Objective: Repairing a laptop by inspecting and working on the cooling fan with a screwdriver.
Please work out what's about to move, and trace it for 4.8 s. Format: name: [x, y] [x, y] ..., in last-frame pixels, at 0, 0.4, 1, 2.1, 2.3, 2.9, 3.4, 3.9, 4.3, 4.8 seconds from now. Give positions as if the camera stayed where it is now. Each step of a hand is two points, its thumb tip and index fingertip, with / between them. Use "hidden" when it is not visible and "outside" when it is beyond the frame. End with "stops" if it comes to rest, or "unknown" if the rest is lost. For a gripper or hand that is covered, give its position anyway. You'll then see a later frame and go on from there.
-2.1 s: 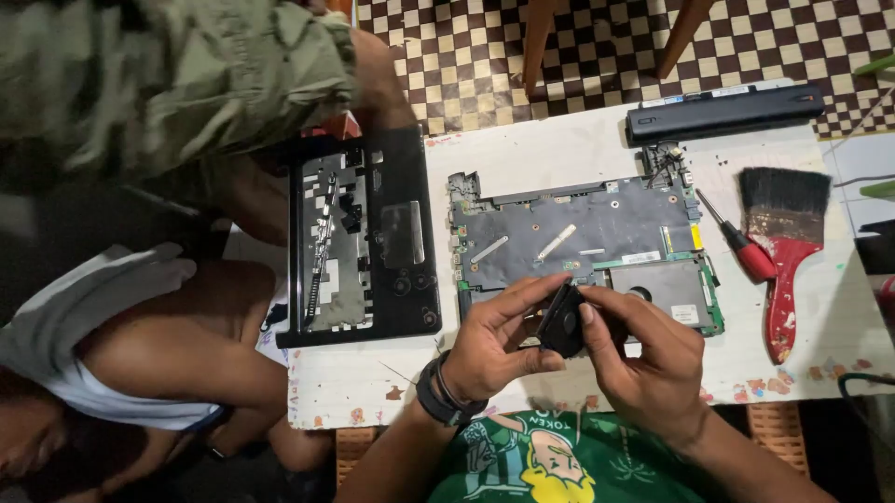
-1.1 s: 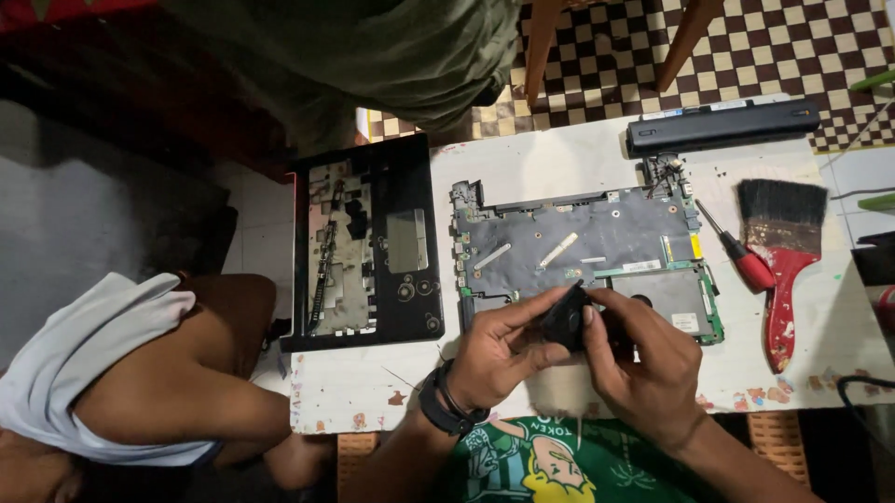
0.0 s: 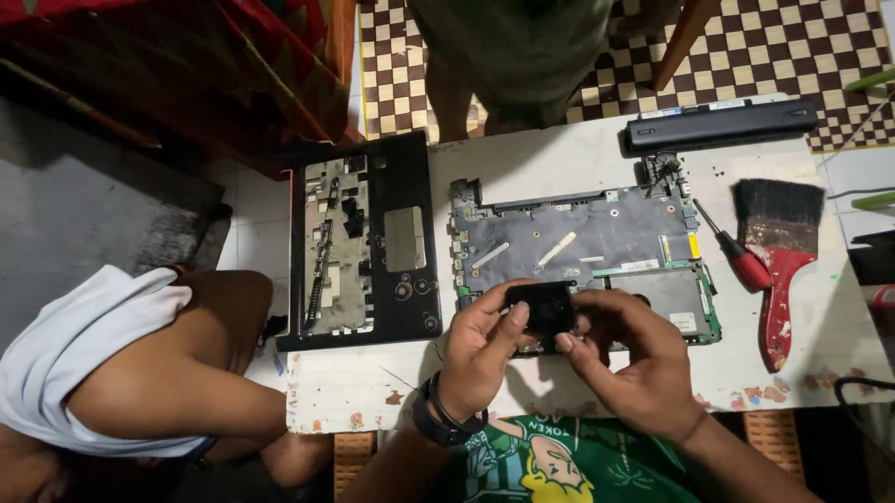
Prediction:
left hand: [525, 309]/[543, 285] [529, 310]/[526, 269] [527, 306]/[525, 281] [532, 307]/[515, 275] [531, 313]/[536, 313] [543, 329]/[548, 315] [550, 336]/[555, 320] [552, 323]/[562, 319] [553, 321]/[563, 313] [550, 325]/[563, 327]
right hand: [564, 342]/[572, 300] [568, 344]/[568, 307] [570, 340]/[566, 305] [562, 334]/[556, 315] [573, 333]/[563, 321] [581, 337]/[574, 319] [578, 336]/[563, 328] [580, 328]/[567, 319] [582, 323]/[568, 319] [582, 329]/[569, 329]

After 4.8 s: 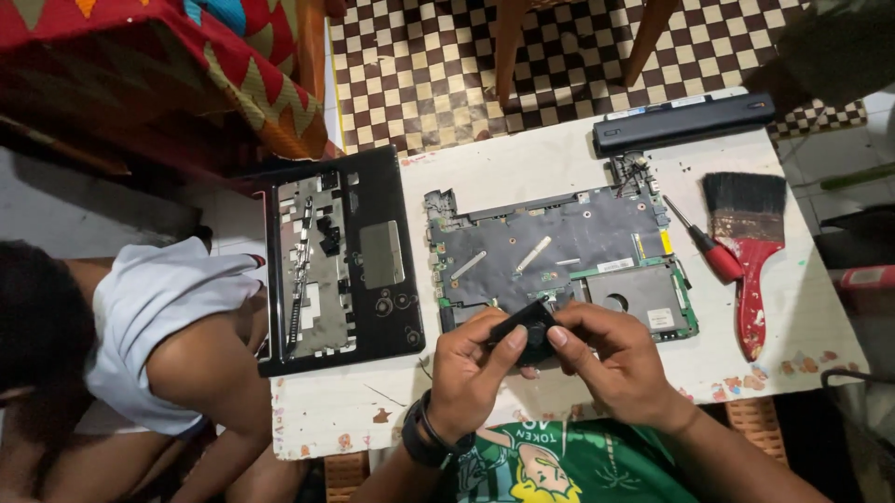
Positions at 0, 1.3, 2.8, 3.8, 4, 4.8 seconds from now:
black laptop cooling fan: [527, 331] [496, 323] [494, 322] [462, 326] [461, 327] [469, 338]
red-handled screwdriver: [706, 245] [709, 241] [717, 189] [588, 321] [583, 329] [589, 343]
left hand: [521, 335]/[535, 335] [469, 325]/[511, 296] [467, 319]/[514, 299] [495, 322]/[504, 308] [496, 322]/[503, 311] [507, 338]/[510, 340]
right hand: [553, 338]/[541, 338] [696, 242]/[720, 224] [705, 189]/[708, 182] [575, 333]/[564, 312] [568, 340]/[557, 321] [586, 362]/[566, 332]

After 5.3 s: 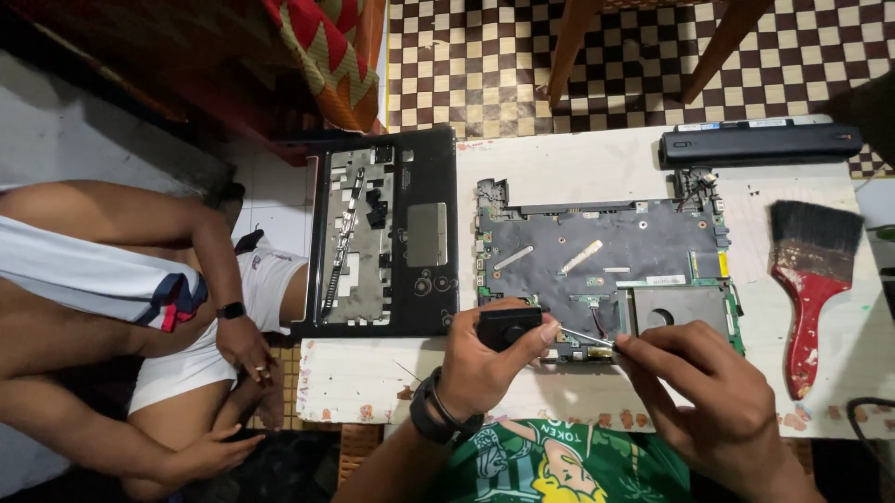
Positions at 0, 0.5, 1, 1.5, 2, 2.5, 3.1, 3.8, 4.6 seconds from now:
black laptop cooling fan: [509, 327] [507, 324] [509, 319] [507, 319] [508, 320] [506, 318] [525, 329] [535, 333] [508, 327]
red-handled screwdriver: [636, 351] [634, 356] [637, 351] [636, 351] [636, 352] [637, 352] [637, 360] [639, 363] [638, 370]
left hand: [552, 331]/[553, 329] [548, 331]/[546, 342] [545, 324]/[551, 323] [540, 319]/[556, 322] [543, 319]/[557, 327] [506, 298]/[548, 301] [496, 306]/[564, 308] [515, 321]/[568, 310] [548, 324]/[557, 328]
right hand: [628, 365]/[620, 336] [626, 371]/[614, 341] [628, 363]/[619, 335] [632, 362]/[621, 334] [626, 364]/[621, 337] [626, 370]/[624, 338] [625, 386]/[626, 353] stops

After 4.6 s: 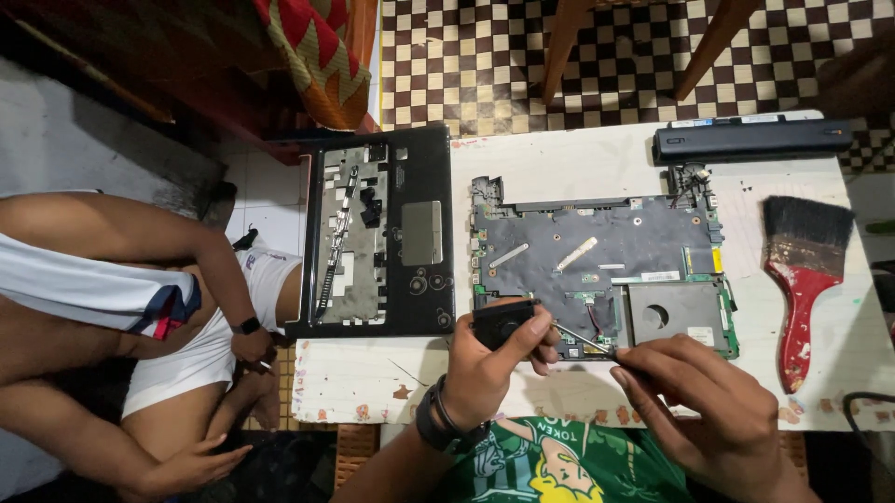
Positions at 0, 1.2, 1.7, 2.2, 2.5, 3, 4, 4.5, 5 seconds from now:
black laptop cooling fan: [503, 324] [508, 332] [501, 331] [497, 331] [503, 334] [503, 334] [504, 333] [516, 337] [527, 339]
red-handled screwdriver: [633, 365] [640, 373] [640, 375] [638, 387] [648, 394] [646, 395] [640, 387] [647, 383] [646, 381]
left hand: [543, 320]/[552, 324] [551, 340]/[547, 362] [543, 335]/[543, 352] [538, 337]/[533, 367] [542, 343]/[542, 374] [542, 346]/[541, 371] [543, 340]/[537, 363] [489, 300]/[558, 335] [509, 317]/[564, 335]
right hand: [617, 379]/[619, 353] [639, 396]/[624, 373] [651, 399]/[662, 379] [651, 416]/[647, 378] [673, 414]/[661, 380] [666, 417]/[652, 385] [653, 421]/[636, 394] [659, 413]/[648, 385] [657, 405]/[651, 377]

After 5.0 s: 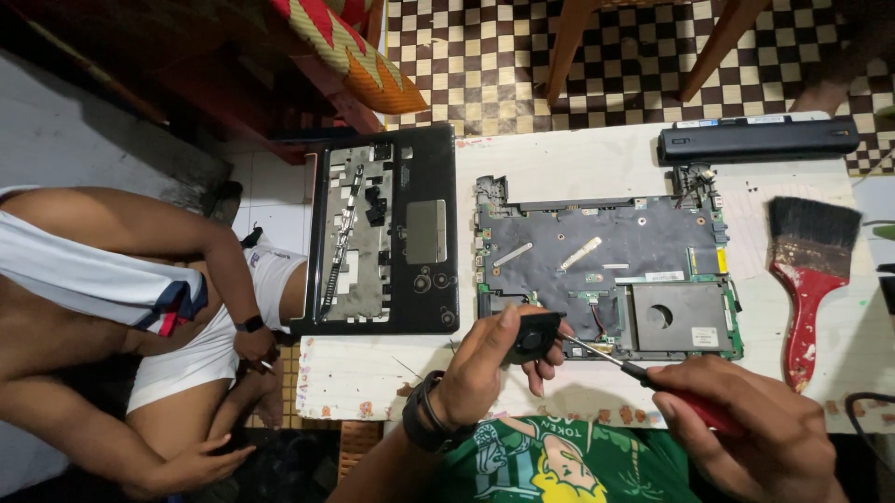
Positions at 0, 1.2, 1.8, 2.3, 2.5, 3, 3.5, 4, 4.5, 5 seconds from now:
left hand: [514, 314]/[568, 333] [528, 322]/[572, 333] [547, 331]/[571, 340] [558, 335]/[569, 341] stops

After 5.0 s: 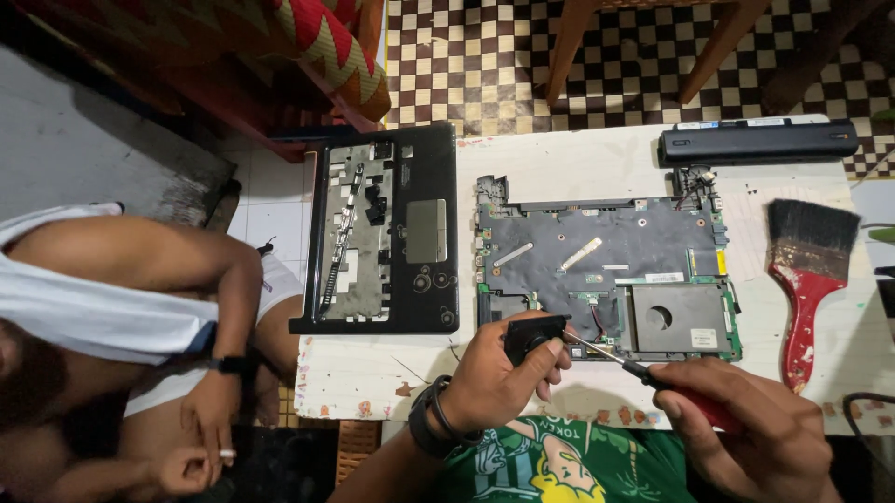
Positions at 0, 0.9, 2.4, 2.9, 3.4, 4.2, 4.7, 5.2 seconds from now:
red-handled screwdriver: [652, 377] [650, 377] [651, 379] [652, 380] [669, 382] [681, 382] [645, 401] [627, 403]
left hand: [558, 341]/[574, 339] [561, 342]/[575, 337] [563, 341]/[576, 335] [561, 342]/[577, 336] [553, 343]/[579, 339] [504, 297]/[579, 302] [505, 300]/[576, 325] [512, 305]/[575, 324]
right hand: [664, 398]/[660, 370] [663, 397]/[658, 371] [666, 400]/[655, 372] [668, 400]/[661, 371] [697, 406]/[680, 372] [718, 399]/[699, 370] [673, 406]/[658, 389] [648, 416]/[635, 395]

